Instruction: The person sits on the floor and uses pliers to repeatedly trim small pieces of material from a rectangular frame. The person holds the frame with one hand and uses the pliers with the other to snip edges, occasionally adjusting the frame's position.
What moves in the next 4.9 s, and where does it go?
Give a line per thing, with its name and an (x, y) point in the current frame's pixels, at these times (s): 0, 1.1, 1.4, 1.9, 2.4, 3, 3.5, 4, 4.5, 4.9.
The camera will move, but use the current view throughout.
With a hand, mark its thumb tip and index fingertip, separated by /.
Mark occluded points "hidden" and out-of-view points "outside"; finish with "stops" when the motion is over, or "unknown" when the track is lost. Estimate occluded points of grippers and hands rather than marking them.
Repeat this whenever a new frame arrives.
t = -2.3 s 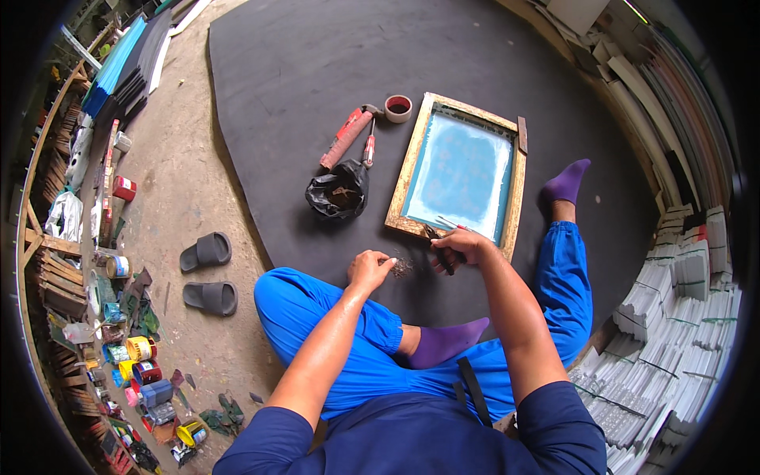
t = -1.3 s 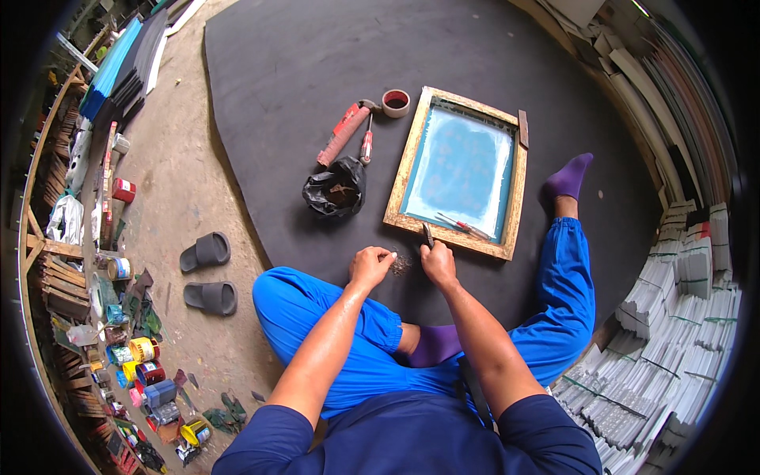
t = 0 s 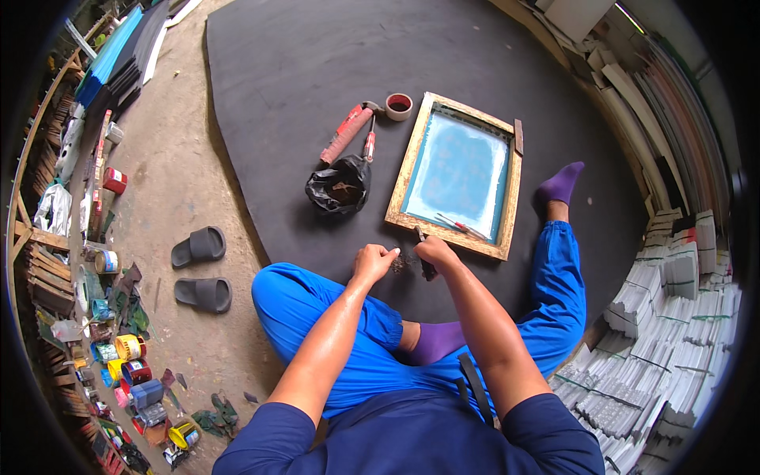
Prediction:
dark metal pliers: (424, 252) (406, 270) (405, 275) (422, 248) (423, 250) (419, 253) (423, 247) (414, 254) (410, 272) (426, 251)
left hand: (398, 251)/(387, 262) (394, 255)/(393, 249) (387, 255)/(385, 253) (395, 263)/(382, 264) (398, 260)/(387, 263) (397, 259)/(386, 263) (398, 258)/(387, 262) (395, 254)/(394, 246) (394, 255)/(394, 253) (392, 269)/(383, 268)
right hand: (422, 250)/(422, 261) (403, 275)/(405, 281) (402, 279)/(406, 285) (413, 246)/(417, 258) (412, 253)/(417, 263) (413, 247)/(408, 258) (415, 248)/(419, 262) (413, 264)/(417, 265) (405, 280)/(411, 285) (421, 242)/(421, 254)

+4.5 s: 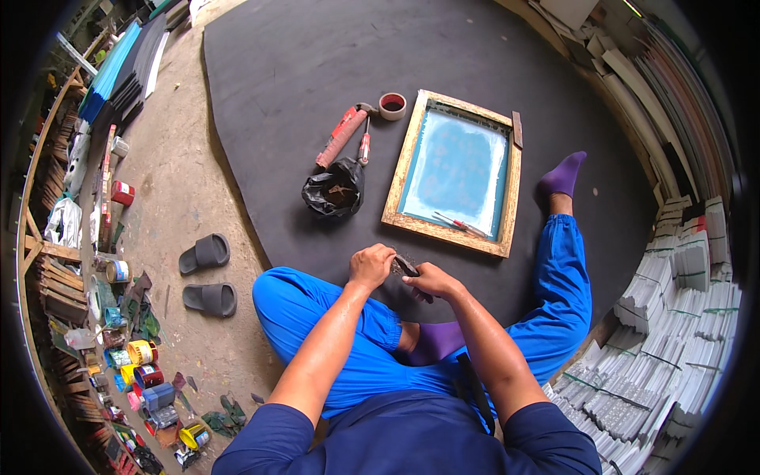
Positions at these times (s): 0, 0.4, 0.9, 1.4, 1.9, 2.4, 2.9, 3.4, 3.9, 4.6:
dark metal pliers: (410, 272) (426, 251) (432, 244) (420, 239) (411, 272) (423, 252) (423, 244) (418, 238) (419, 236) (419, 256)
left hand: (393, 255)/(392, 254) (392, 269)/(383, 269) (396, 265)/(386, 267) (393, 260)/(386, 259) (389, 257)/(386, 255) (392, 265)/(387, 264) (398, 266)/(389, 266) (391, 250)/(384, 235) (396, 254)/(390, 238) (387, 254)/(384, 254)
right hand: (405, 281)/(411, 285) (419, 242)/(421, 254) (424, 238)/(427, 250) (417, 249)/(425, 254) (403, 273)/(409, 280) (413, 244)/(420, 257) (418, 248)/(424, 257) (421, 248)/(426, 250) (420, 245)/(427, 248) (410, 258)/(416, 268)

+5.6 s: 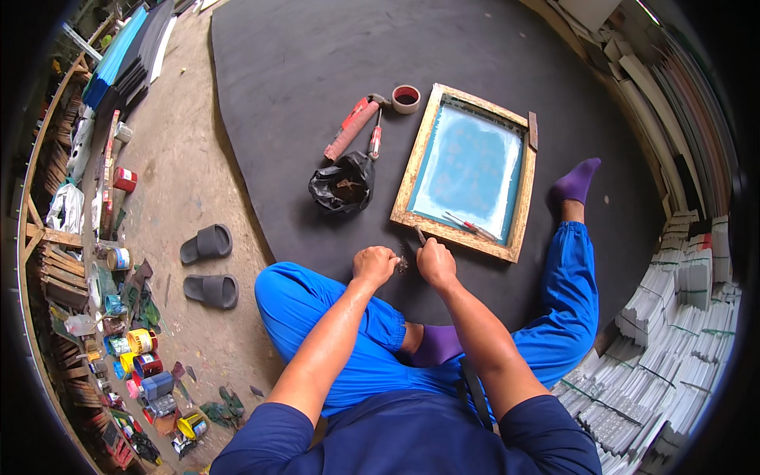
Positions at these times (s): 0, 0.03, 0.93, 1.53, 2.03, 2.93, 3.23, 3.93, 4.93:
dark metal pliers: (422, 239) (422, 240) (428, 258) (437, 242) (430, 234) (438, 243) (441, 240) (435, 246) (442, 239)
right hand: (424, 248)/(431, 251) (424, 249)/(431, 251) (420, 260)/(425, 268) (430, 237)/(430, 247) (427, 244)/(434, 252) (429, 249)/(441, 259) (435, 245)/(442, 252) (429, 245)/(429, 250) (438, 245)/(443, 253)

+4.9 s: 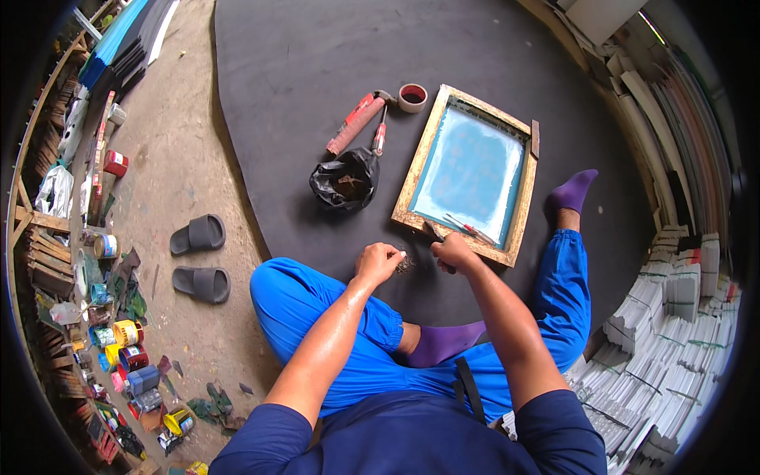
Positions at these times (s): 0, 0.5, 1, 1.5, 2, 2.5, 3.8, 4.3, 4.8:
dark metal pliers: (438, 241) (409, 256) (420, 253) (419, 247) (419, 242) (418, 240) (422, 254) (424, 245) (427, 262)
left hand: (404, 254)/(396, 254) (395, 243)/(395, 252) (401, 258)/(389, 263) (405, 258)/(393, 265) (400, 255)/(387, 264) (396, 250)/(388, 260) (395, 243)/(391, 240) (398, 245)/(393, 233) (406, 237)/(398, 217)
right hand: (434, 247)/(439, 255) (415, 270)/(418, 269) (412, 253)/(412, 258) (410, 246)/(413, 257) (409, 249)/(408, 256) (413, 248)/(419, 251) (414, 253)/(416, 263) (422, 257)/(429, 260) (418, 263)/(425, 278)

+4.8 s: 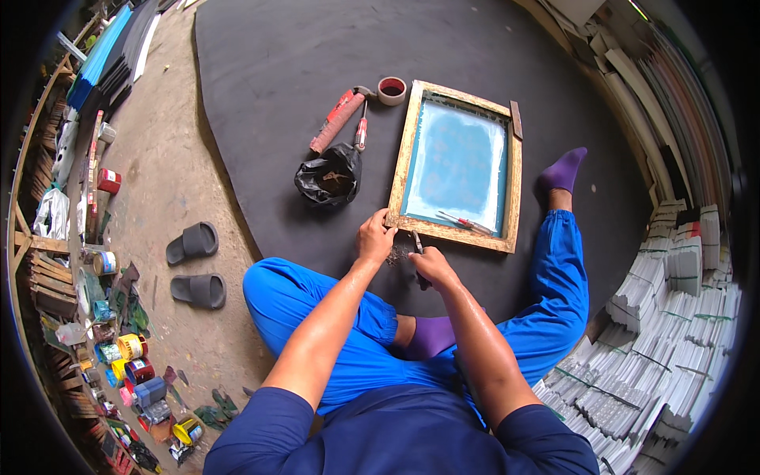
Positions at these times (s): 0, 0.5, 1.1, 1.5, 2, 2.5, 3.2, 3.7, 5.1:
dark metal pliers: (419, 253) (421, 253) (417, 250) (421, 239) (422, 239) (422, 239) (401, 262) (416, 256) (416, 244)
left hand: (396, 230)/(387, 211) (402, 228)/(394, 213) (400, 230)/(395, 218) (403, 230)/(397, 217) (397, 229)/(393, 220) (394, 227)/(393, 221) (388, 255)/(390, 251) (384, 260)/(379, 258) (390, 249)/(380, 252)
right hand: (410, 254)/(419, 269) (412, 253)/(411, 257) (407, 247)/(407, 252) (417, 249)/(423, 255) (425, 248)/(434, 246) (426, 248)/(435, 244) (412, 275)/(414, 270) (408, 260)/(417, 269) (407, 243)/(409, 251)

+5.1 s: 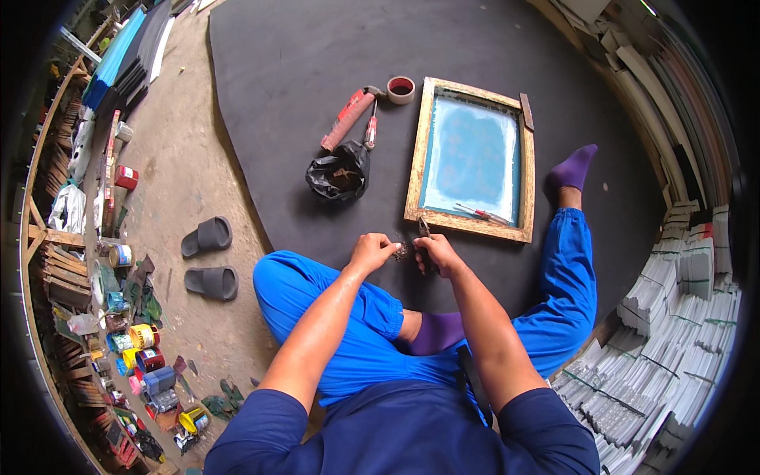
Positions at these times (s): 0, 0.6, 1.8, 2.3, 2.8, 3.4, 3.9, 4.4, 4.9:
dark metal pliers: (425, 241) (432, 243) (429, 263) (448, 232) (438, 241) (426, 229) (426, 221) (422, 242) (434, 237)
left hand: (399, 245)/(389, 248) (396, 239)/(391, 243) (411, 252)/(412, 236) (416, 251)/(414, 221) (407, 270)/(400, 243) (406, 237)/(400, 201) (403, 240)/(402, 204) (403, 230)/(403, 219) (398, 249)/(391, 251)
right hand: (417, 240)/(418, 248) (422, 244)/(423, 251) (422, 271)/(423, 267) (443, 237)/(442, 233) (430, 246)/(431, 245) (423, 234)/(424, 237) (424, 232)/(430, 228) (417, 251)/(412, 246) (427, 239)/(430, 242)

